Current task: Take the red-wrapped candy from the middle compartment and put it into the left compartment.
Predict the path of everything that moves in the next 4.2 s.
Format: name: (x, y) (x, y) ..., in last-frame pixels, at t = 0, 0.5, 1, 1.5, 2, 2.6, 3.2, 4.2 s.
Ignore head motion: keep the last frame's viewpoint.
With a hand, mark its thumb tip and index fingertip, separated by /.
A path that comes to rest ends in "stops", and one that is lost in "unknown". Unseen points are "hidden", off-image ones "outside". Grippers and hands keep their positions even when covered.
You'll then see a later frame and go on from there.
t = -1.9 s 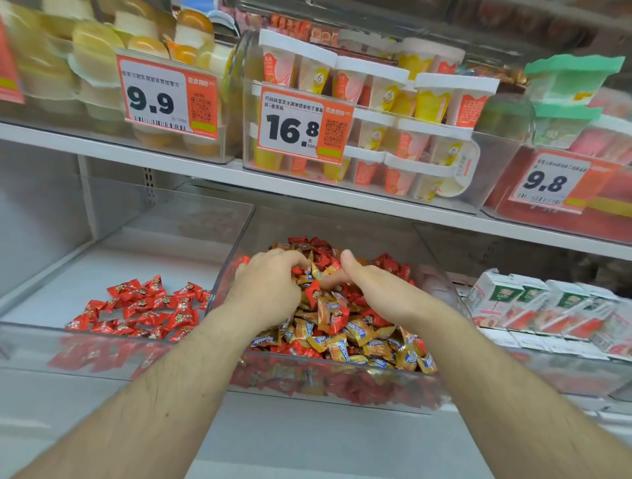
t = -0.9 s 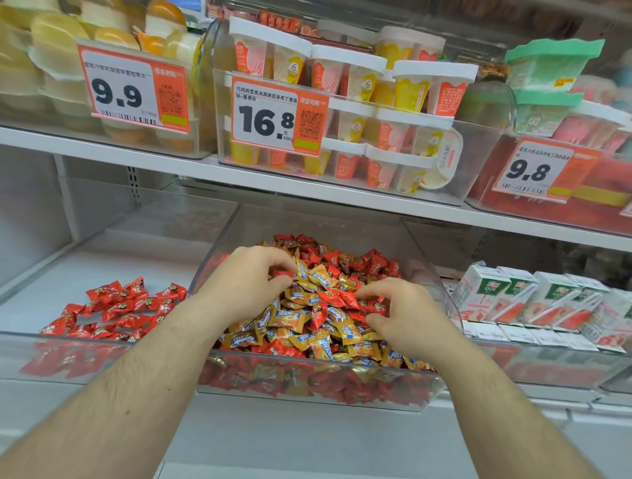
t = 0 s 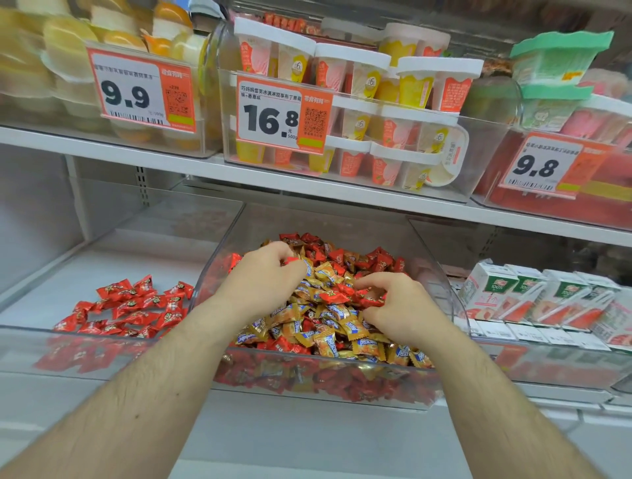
handful of red-wrapped candies: hidden (329, 299) (295, 248) (107, 254) hidden hidden hidden hidden
handful of red-wrapped candies: (370, 300) (393, 279) (366, 281) (197, 239) hidden hidden hidden hidden
left hand: (299, 263)/(294, 274) (339, 307)/(342, 283) (305, 243)/(300, 265) (114, 230)/(125, 242) (63, 270)/(74, 237) (216, 246)/(224, 240) (291, 345)/(294, 334) (332, 262)/(334, 268)
right hand: (366, 312)/(349, 283) (370, 285)/(370, 282) (354, 275)/(350, 284) (198, 234)/(192, 250) (115, 249)/(130, 255) (262, 229)/(255, 236) (371, 317)/(361, 303) (368, 311)/(364, 294)

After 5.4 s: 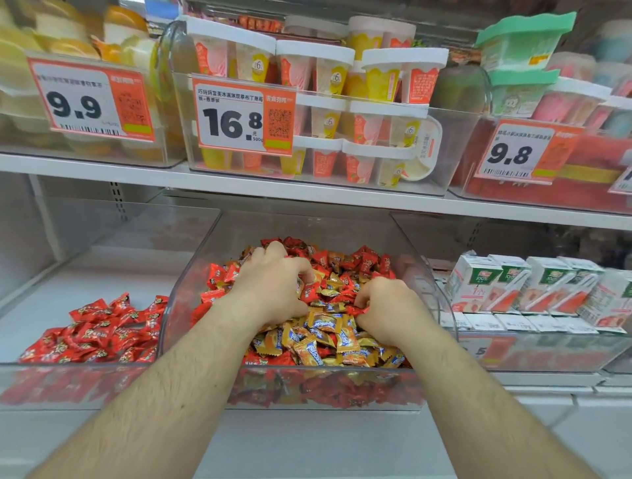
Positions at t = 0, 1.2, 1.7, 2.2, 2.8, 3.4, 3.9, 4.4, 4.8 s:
handful of red-wrapped candies: (309, 292) hidden (220, 253) (95, 305) hidden hidden hidden hidden hidden
handful of red-wrapped candies: (355, 310) (385, 278) (298, 274) (113, 272) hidden hidden hidden hidden hidden
left hand: (311, 305)/(315, 281) (347, 274)/(344, 282) (206, 243)/(202, 258) (79, 298)/(81, 294) (155, 272)/(163, 251) (178, 284)/(197, 261) (189, 285)/(209, 272) (192, 289)/(209, 279) (192, 288)/(209, 270)
right hand: (360, 313)/(351, 303) (370, 260)/(362, 269) (271, 250)/(273, 264) (78, 255)/(87, 260) (233, 274)/(219, 276) (261, 353)/(246, 333) (297, 326)/(288, 296) (241, 348)/(235, 312) (293, 329)/(287, 309)

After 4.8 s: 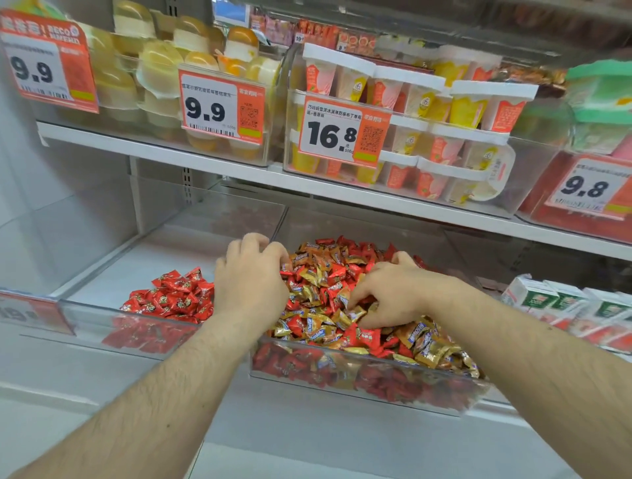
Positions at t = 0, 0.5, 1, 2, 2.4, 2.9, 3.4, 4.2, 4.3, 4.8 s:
handful of red-wrapped candies: hidden hidden hidden hidden hidden (331, 295) (357, 317) (336, 274) (336, 272) (253, 249)
handful of red-wrapped candies: hidden hidden hidden hidden hidden (437, 294) (399, 319) (387, 300) (359, 291) (340, 271)
left hand: (269, 273)/(284, 259) (317, 303)/(344, 303) (331, 323)/(348, 313) (370, 340)/(345, 334) (348, 322)/(349, 321) (314, 282)/(333, 289) (358, 318)/(351, 319) (336, 269)/(340, 281) (336, 271)/(343, 282) (256, 242)/(265, 254)
right hand: (352, 322)/(344, 303) (435, 288)/(423, 279) (416, 330)/(399, 300) (409, 307)/(407, 313) (390, 319)/(362, 286) (441, 303)/(420, 284) (389, 321)/(413, 326) (387, 278)/(380, 293) (364, 294)/(358, 283) (328, 261)/(320, 270)

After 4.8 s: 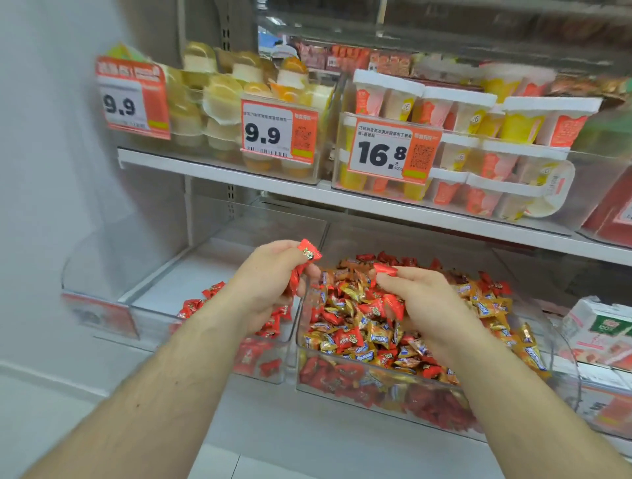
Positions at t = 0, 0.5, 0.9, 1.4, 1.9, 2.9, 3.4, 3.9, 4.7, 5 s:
handful of red-wrapped candies: (388, 286) (274, 278) hidden hidden hidden hidden hidden hidden hidden hidden
handful of red-wrapped candies: hidden hidden hidden hidden hidden hidden hidden (455, 310) (425, 364) (446, 348)
left hand: (306, 256)/(315, 268) (240, 274)/(246, 261) (271, 266)/(279, 261) (175, 280)/(205, 273) (167, 292)/(200, 285) (336, 316)/(357, 308) (335, 311)/(355, 298) (368, 293)/(366, 294) (359, 289)/(365, 297) (358, 339)/(342, 326)
right hand: (376, 276)/(368, 285) (273, 239)/(283, 248) (335, 244)/(323, 257) (222, 300)/(225, 304) (219, 258)/(228, 260) (454, 304)/(448, 312) (429, 335)/(445, 340) (467, 309)/(482, 311) (431, 365)/(422, 354) (429, 364)/(422, 353)

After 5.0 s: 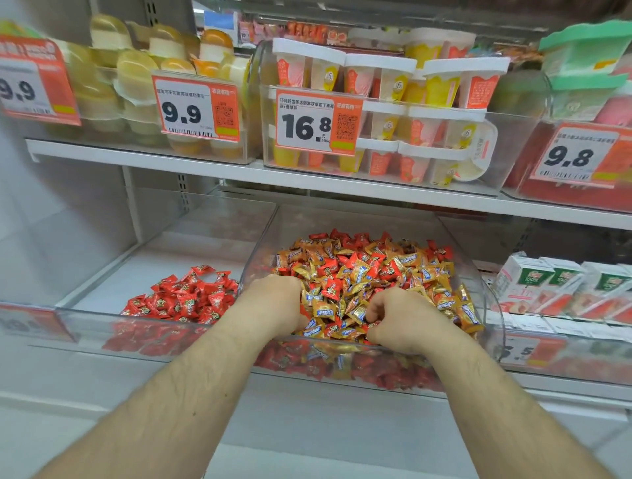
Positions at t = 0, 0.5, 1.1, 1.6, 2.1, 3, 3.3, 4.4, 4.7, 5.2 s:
handful of red-wrapped candies: (293, 268) (288, 266) (281, 264) (203, 249) hidden hidden hidden hidden hidden hidden
handful of red-wrapped candies: (388, 315) (419, 284) (361, 323) (270, 252) (173, 277) hidden hidden hidden hidden hidden
left hand: (306, 316)/(290, 305) (290, 300)/(289, 307) (301, 261)/(304, 264) (210, 246)/(214, 251) (172, 278)/(158, 242) (318, 276)/(332, 261) (313, 287)/(326, 272) (304, 297)/(317, 278) (303, 302)/(320, 284) (295, 296)/(308, 296)
right hand: (374, 332)/(367, 322) (408, 275)/(393, 276) (362, 325)/(371, 332) (276, 241)/(281, 265) (163, 282)/(175, 255) (355, 269)/(353, 259) (319, 260)/(334, 237) (392, 286)/(388, 279) (387, 323)/(364, 287) (416, 287)/(398, 280)

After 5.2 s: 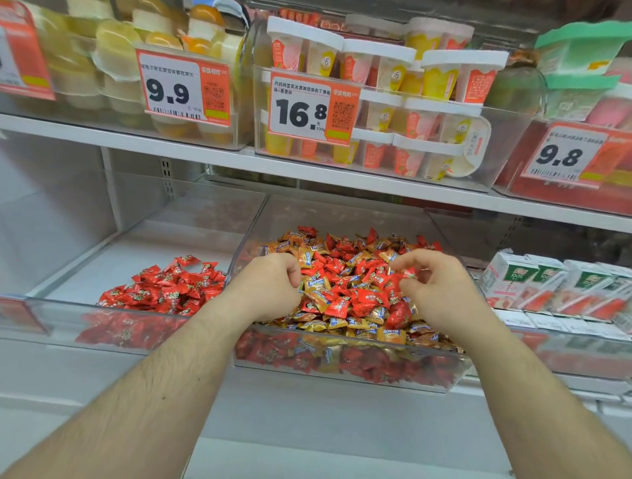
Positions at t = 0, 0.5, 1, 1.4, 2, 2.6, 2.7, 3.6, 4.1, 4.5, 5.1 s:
handful of red-wrapped candies: hidden hidden hidden (290, 289) (301, 290) (337, 294) (335, 292) (141, 260) hidden hidden hidden
handful of red-wrapped candies: (407, 276) (396, 315) (399, 317) (409, 293) (383, 295) (395, 290) (395, 291) (185, 237) hidden hidden hidden
left hand: (285, 288)/(298, 289) (332, 314)/(317, 292) (324, 320)/(311, 295) (301, 301)/(298, 296) (308, 298)/(306, 294) (342, 304)/(331, 305) (335, 293)/(327, 299) (126, 257)/(125, 255) (147, 279)/(150, 231) (243, 258)/(260, 240) (325, 300)/(340, 279)
right hand: (406, 281)/(389, 274) (395, 321)/(388, 305) (399, 328)/(383, 307) (396, 269)/(394, 282) (369, 302)/(375, 292) (386, 287)/(408, 308) (384, 292)/(408, 312) (167, 217)/(170, 232) (186, 226)/(187, 244) (336, 217)/(325, 222) (355, 310)/(356, 272)

